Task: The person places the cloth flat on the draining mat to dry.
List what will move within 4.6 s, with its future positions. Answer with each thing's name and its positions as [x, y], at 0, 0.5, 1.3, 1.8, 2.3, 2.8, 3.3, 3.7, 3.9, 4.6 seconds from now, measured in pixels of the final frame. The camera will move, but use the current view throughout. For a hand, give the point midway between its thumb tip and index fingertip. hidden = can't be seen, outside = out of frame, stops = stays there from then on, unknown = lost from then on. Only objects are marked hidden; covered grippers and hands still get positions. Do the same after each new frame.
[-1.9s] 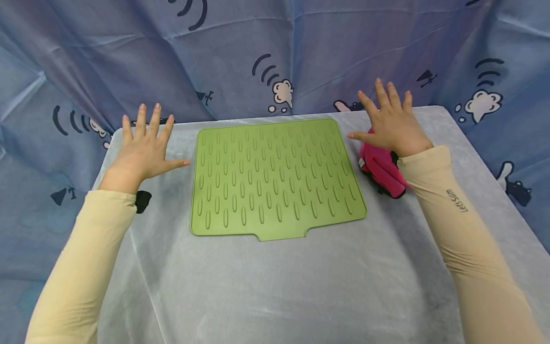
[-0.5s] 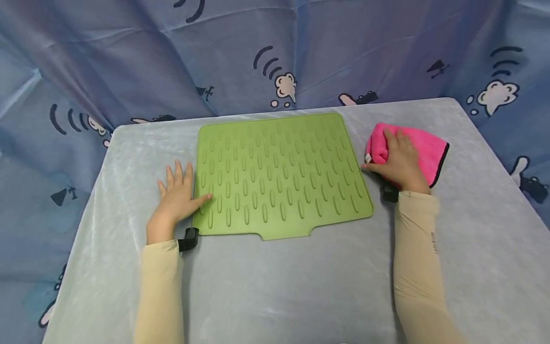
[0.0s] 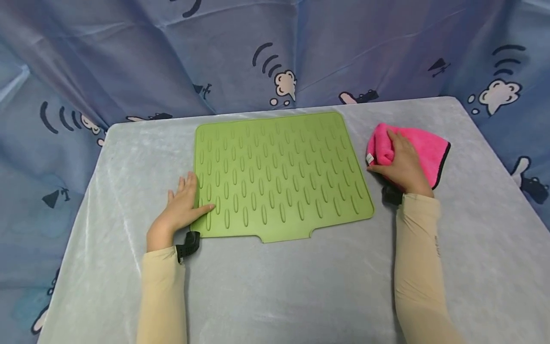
pink cloth with black trim: [410, 153] [409, 154] [397, 155] [373, 155] [335, 162] [294, 156] [270, 170] [272, 171] [276, 172] [283, 176]
right hand: [387, 148] [397, 148] [410, 137] [382, 130] [338, 130] [310, 124] [284, 150] [285, 191] [286, 192] [309, 149]

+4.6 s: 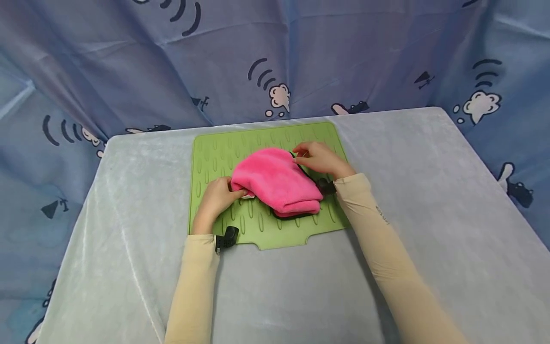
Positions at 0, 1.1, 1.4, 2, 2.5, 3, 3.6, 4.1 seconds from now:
left hand: [251, 192] [244, 173] [236, 170] [237, 176] [245, 178] [240, 175] stops
right hand: [303, 156] [314, 162] [321, 157] [317, 162] [328, 153] [324, 154] [320, 155] [328, 154]

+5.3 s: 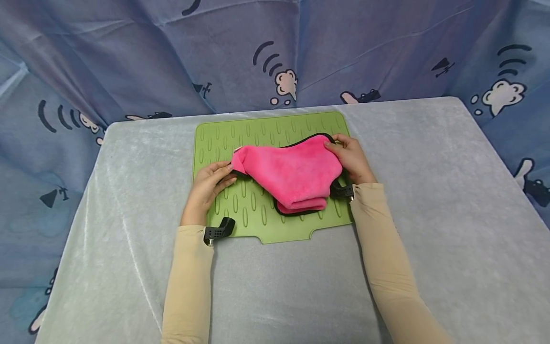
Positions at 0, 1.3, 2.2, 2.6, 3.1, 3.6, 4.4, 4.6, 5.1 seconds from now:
pink cloth with black trim: [290, 172] [283, 168] [282, 166] [282, 167] [282, 161] [276, 152] [274, 156] stops
left hand: [242, 165] [237, 155] [228, 150] [230, 154] [228, 150] [224, 133] [235, 157] [239, 160] [239, 165]
right hand: [333, 144] [330, 143] [340, 139] [337, 153] [341, 142] [336, 132] [336, 148] [339, 153] [337, 159]

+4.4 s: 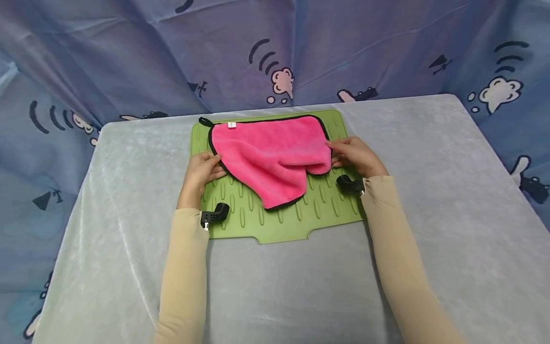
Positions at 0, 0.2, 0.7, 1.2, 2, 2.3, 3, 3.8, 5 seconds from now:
pink cloth with black trim: [271, 156] [272, 156] [271, 157] [268, 157] [267, 158] [267, 158] [268, 160] [269, 161] [272, 169]
left hand: [231, 157] [235, 160] [236, 165] [240, 167] [227, 165] [229, 169] [229, 177] [228, 189] [221, 202]
right hand: [334, 146] [336, 152] [334, 158] [329, 162] [332, 158] [331, 168] [337, 169] [340, 179] [351, 184]

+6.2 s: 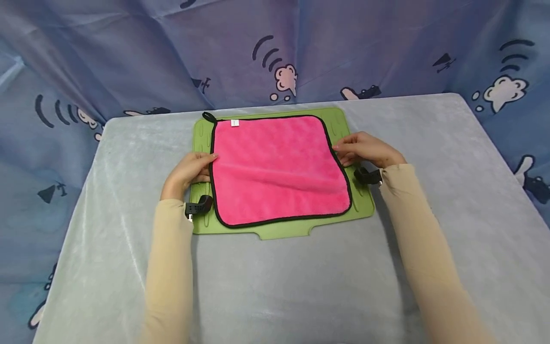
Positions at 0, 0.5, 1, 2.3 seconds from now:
left hand: [228, 162] [226, 140] [225, 141] [223, 206]
right hand: [341, 151] [330, 125] [331, 129] [353, 198]

